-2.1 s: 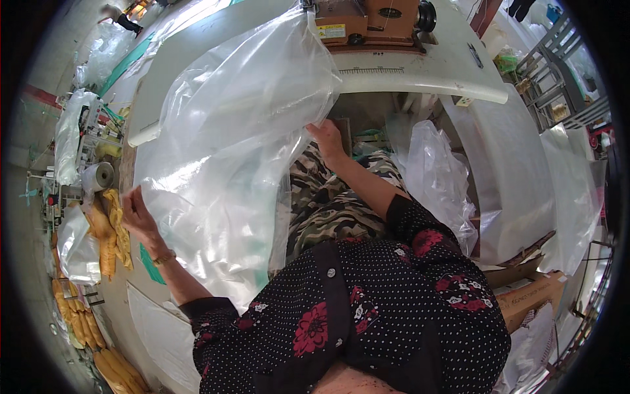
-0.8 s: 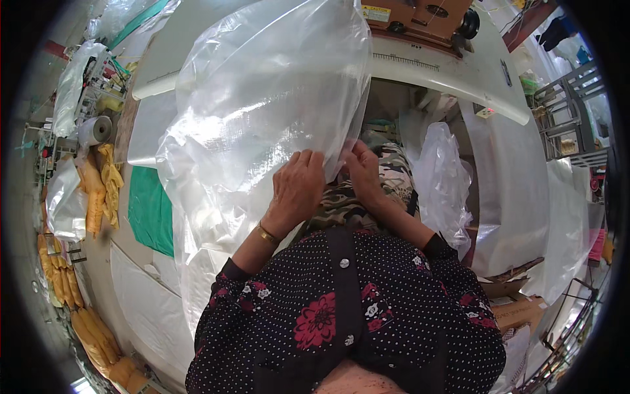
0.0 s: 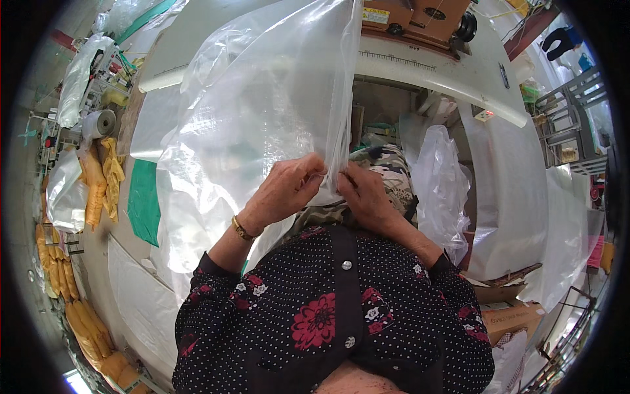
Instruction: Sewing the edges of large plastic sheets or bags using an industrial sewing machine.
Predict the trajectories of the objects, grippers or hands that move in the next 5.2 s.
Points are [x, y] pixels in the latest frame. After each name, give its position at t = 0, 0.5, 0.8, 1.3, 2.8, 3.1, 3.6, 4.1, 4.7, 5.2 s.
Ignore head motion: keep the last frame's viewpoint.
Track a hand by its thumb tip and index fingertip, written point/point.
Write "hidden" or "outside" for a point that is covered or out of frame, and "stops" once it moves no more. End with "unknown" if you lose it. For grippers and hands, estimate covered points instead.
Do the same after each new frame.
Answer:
large translucent plastic bag: [251, 123] [253, 125] [253, 125] [252, 126] [247, 132] [248, 119] [214, 103] [232, 141] [243, 151] [241, 140]
left hand: [320, 175]/[320, 172] [314, 175]/[317, 170] [310, 174]/[313, 170] [310, 159]/[311, 162] [297, 155]/[304, 159] [278, 149]/[277, 149] [273, 158]/[282, 148] [308, 152]/[307, 149] [311, 153]/[310, 138] [299, 147]/[300, 139]
right hand: [339, 178]/[340, 178] [318, 196]/[323, 192] [311, 197]/[320, 197] [301, 198]/[309, 197] [291, 198]/[302, 198] [309, 156]/[316, 145] [240, 111]/[236, 106] [324, 106]/[326, 101] [322, 131]/[319, 123] [332, 94]/[336, 85]

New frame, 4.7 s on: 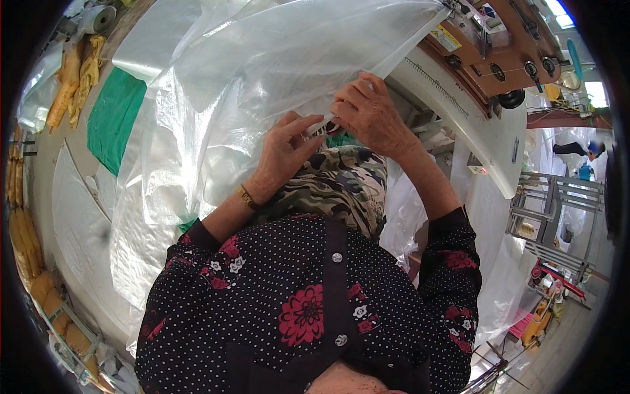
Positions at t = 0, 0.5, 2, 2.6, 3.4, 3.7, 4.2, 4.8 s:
large translucent plastic bag: [241, 103] [246, 92] [299, 43] [315, 46] [324, 17] [292, 24] [255, 37] [271, 56]
left hand: [315, 137]/[321, 121] [307, 127]/[312, 118] [316, 134]/[334, 121] [336, 133]/[350, 125] [411, 44]/[420, 38] [324, 53]/[341, 32] [308, 14]/[314, 9] [299, 34]/[304, 22]
right hand: [338, 120]/[339, 110] [369, 90]/[378, 82] [401, 41]/[417, 42] [413, 32]/[404, 38] [429, 27]/[409, 30] [374, 63]/[366, 58] [262, 89]/[285, 76] [297, 156]/[286, 172]

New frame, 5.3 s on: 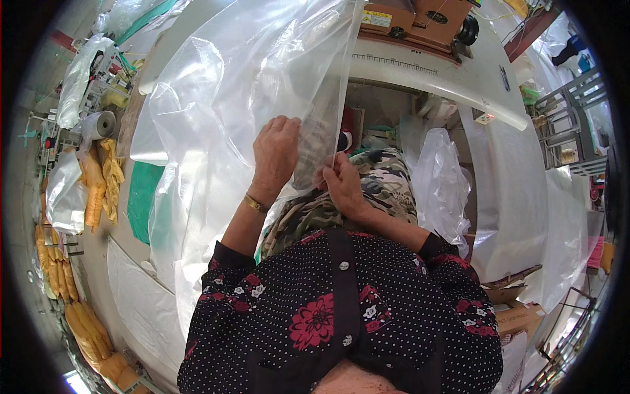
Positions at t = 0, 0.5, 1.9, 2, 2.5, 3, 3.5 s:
large translucent plastic bag: [241, 123] [239, 127] [226, 116] [231, 122] [233, 134] [234, 131] [235, 121]
left hand: [294, 129]/[295, 118] [315, 143]/[318, 137] [309, 139]/[307, 137] [311, 140]/[310, 137] [314, 138]/[313, 126] [305, 129]/[304, 121] [310, 134]/[313, 120]
right hand: [324, 167]/[323, 164] [305, 177]/[313, 178] [310, 118]/[315, 116] [336, 102]/[337, 98] [330, 115]/[327, 110] [326, 102]/[326, 96] [337, 52]/[338, 48]

